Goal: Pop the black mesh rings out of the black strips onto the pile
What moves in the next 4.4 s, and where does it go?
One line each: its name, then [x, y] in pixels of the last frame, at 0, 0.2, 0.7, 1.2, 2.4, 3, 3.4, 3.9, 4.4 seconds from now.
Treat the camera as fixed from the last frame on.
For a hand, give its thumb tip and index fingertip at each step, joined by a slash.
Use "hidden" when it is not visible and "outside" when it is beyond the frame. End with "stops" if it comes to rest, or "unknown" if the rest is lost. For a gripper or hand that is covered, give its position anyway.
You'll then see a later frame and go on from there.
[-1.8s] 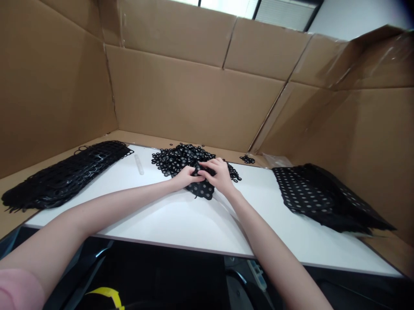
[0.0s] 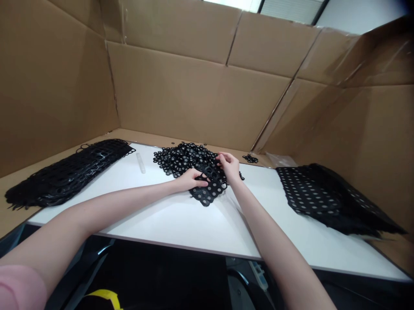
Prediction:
black perforated mesh strip: [209, 186] [208, 186] [208, 186] [203, 181] [201, 183] [203, 182] [205, 181] [202, 181] [200, 181]
left hand: [209, 185]/[211, 183] [209, 185]/[210, 184] [209, 183]/[210, 181] [206, 178]/[206, 176] [207, 180]/[204, 179] [208, 181]/[207, 176] [207, 183]/[205, 177] [207, 180]/[205, 173] [206, 177]/[200, 173]
right hand: [219, 154]/[217, 152] [217, 153]/[212, 151] [213, 158]/[207, 155] [208, 172]/[205, 167] [207, 170]/[204, 175] [212, 166]/[208, 170] [223, 159]/[217, 163] [213, 165]/[206, 157] [203, 168]/[202, 165]

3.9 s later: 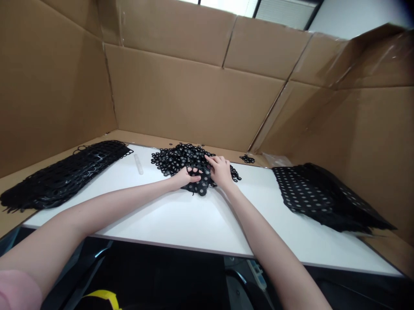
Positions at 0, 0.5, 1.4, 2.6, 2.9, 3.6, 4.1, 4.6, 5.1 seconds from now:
left hand: [205, 180]/[203, 173] [204, 177]/[198, 173] [205, 178]/[203, 173] [203, 180]/[199, 181] [204, 180]/[190, 179] [203, 181]/[204, 182] [204, 183]/[207, 179] [204, 177]/[202, 172] [205, 182]/[195, 174]
right hand: [211, 165]/[204, 158] [201, 168]/[200, 166] [215, 161]/[208, 155] [197, 171]/[196, 171] [201, 170]/[199, 175] [216, 159]/[210, 161] [221, 157]/[219, 154] [206, 171]/[206, 168] [201, 171]/[201, 168]

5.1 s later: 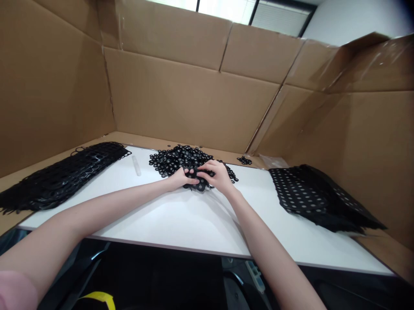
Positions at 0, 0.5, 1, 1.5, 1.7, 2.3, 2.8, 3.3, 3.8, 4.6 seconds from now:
left hand: [202, 183]/[192, 176] [200, 184]/[193, 176] [201, 184]/[194, 176] [201, 185]/[192, 177] [202, 183]/[196, 175] [201, 186]/[194, 178] [202, 185]/[197, 178] [202, 181]/[197, 178] [201, 174]/[199, 181] [202, 174]/[199, 181]
right hand: [198, 172]/[198, 169] [198, 172]/[196, 174] [213, 162]/[207, 165] [218, 159]/[214, 159] [215, 161]/[212, 159] [229, 158]/[224, 160] [211, 160]/[210, 153] [204, 166]/[203, 164] [206, 170]/[200, 162] [198, 172]/[196, 170]

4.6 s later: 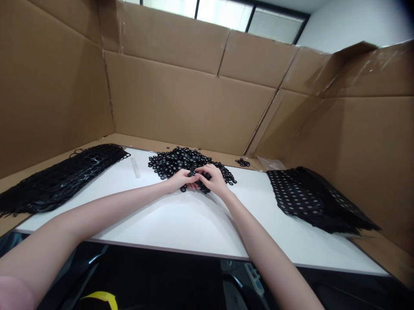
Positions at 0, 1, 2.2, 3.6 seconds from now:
right hand: [197, 174]/[195, 172] [198, 173]/[194, 177] [209, 164]/[204, 164] [200, 169]/[199, 172]

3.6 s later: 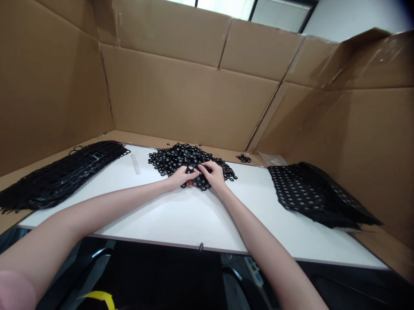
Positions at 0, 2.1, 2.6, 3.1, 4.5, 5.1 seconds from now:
black perforated mesh strip: [199, 177] [200, 179] [200, 178] [199, 177] [193, 173] [192, 172]
left hand: [202, 172]/[197, 179] [150, 293]/[168, 266] unknown
right hand: [200, 166]/[199, 168] [195, 178]/[196, 171] [195, 171]/[196, 173] [199, 165]/[198, 171] [195, 168]/[190, 172] [196, 167]/[194, 177]

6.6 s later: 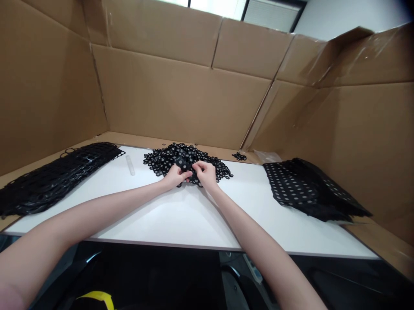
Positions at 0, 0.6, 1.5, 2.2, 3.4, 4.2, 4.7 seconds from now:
right hand: [194, 165]/[192, 170] [212, 156]/[208, 153] [195, 166]/[196, 167] [192, 170]/[190, 173] [192, 172]/[188, 175] [188, 179]/[189, 170] [190, 173]/[188, 171]

